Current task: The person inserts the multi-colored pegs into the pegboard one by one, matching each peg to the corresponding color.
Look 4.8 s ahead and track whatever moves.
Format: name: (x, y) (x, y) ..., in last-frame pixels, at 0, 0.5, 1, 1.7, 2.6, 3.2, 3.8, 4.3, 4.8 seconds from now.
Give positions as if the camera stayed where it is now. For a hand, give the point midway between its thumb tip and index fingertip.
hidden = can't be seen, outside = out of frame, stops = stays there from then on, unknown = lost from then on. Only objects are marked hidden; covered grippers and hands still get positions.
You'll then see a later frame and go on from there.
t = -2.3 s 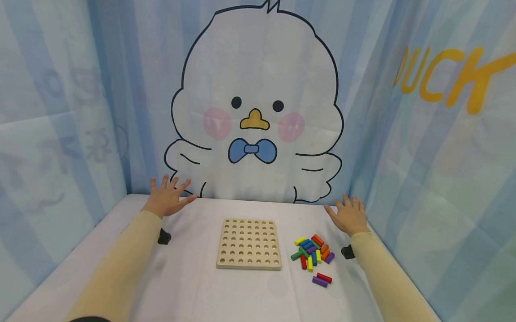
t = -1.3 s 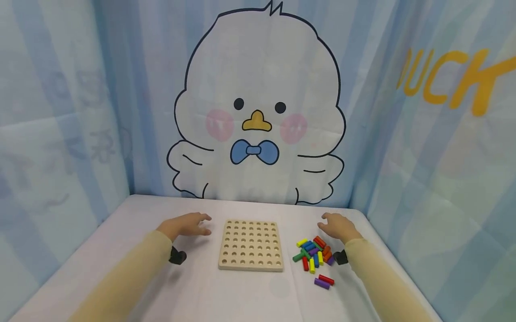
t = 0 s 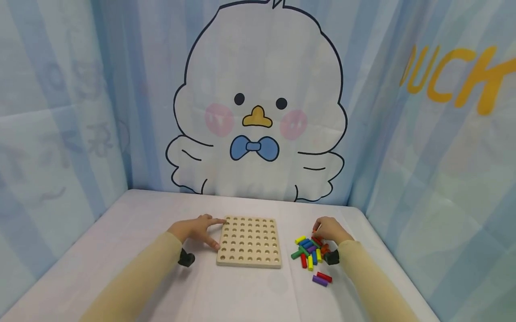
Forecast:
orange peg: (318, 235) (316, 218) (307, 222) (289, 219) (275, 216) stops
right hand: (315, 234) (313, 222) (310, 219) (293, 215) (280, 212) (278, 214) (275, 212) (274, 215) (276, 216)

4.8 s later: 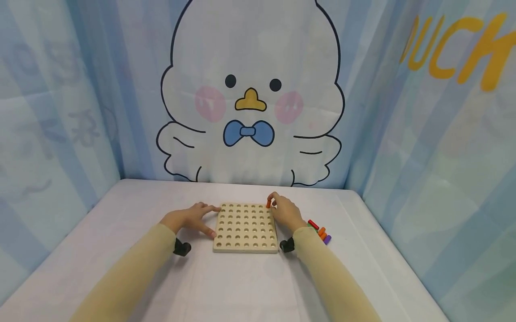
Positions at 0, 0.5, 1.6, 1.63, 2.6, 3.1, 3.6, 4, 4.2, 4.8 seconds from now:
orange peg: hidden hidden hidden hidden hidden (324, 226) (318, 222) (313, 222) (308, 218) (292, 206)
right hand: (272, 204) (281, 205) (323, 225) (324, 226) unknown

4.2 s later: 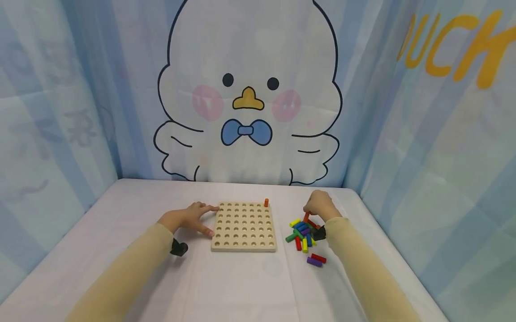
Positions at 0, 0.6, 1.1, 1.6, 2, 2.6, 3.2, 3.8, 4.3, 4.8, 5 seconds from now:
orange peg: (306, 216) (290, 205) (277, 200) (266, 199) (261, 200) stops
right hand: (308, 210) (293, 199) (279, 194) (269, 193) (263, 194) (261, 198) (262, 198) (263, 199) (271, 197) (290, 199) (299, 202)

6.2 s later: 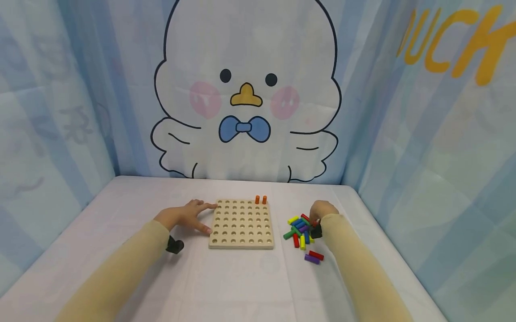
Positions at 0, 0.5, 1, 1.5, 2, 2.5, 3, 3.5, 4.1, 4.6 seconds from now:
orange peg: (316, 224) (316, 224) (313, 218) (301, 207) (288, 196) (279, 190) (269, 188) (259, 191) (254, 196) (252, 197)
right hand: (314, 221) (315, 221) (311, 214) (305, 204) (292, 194) (284, 187) (274, 187) (264, 189) (257, 193) (255, 195)

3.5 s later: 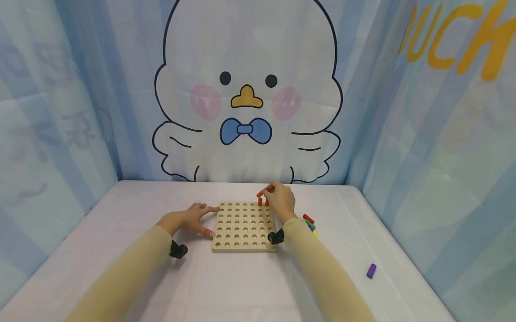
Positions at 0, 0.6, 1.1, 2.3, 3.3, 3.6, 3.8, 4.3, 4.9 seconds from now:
orange peg: (261, 193) (256, 198) (254, 199) (252, 202) stops
right hand: (266, 191) (259, 195) (257, 197) (255, 200) (288, 203) (303, 208) (306, 212) (306, 214) (301, 209)

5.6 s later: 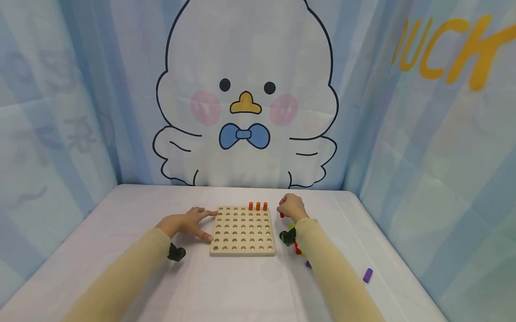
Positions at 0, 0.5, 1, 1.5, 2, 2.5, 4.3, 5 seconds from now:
red peg: (282, 214) (271, 209) (268, 211) stops
right hand: (282, 208) (275, 205) (273, 206) (271, 206) (270, 206) (282, 216) (292, 229) (279, 216)

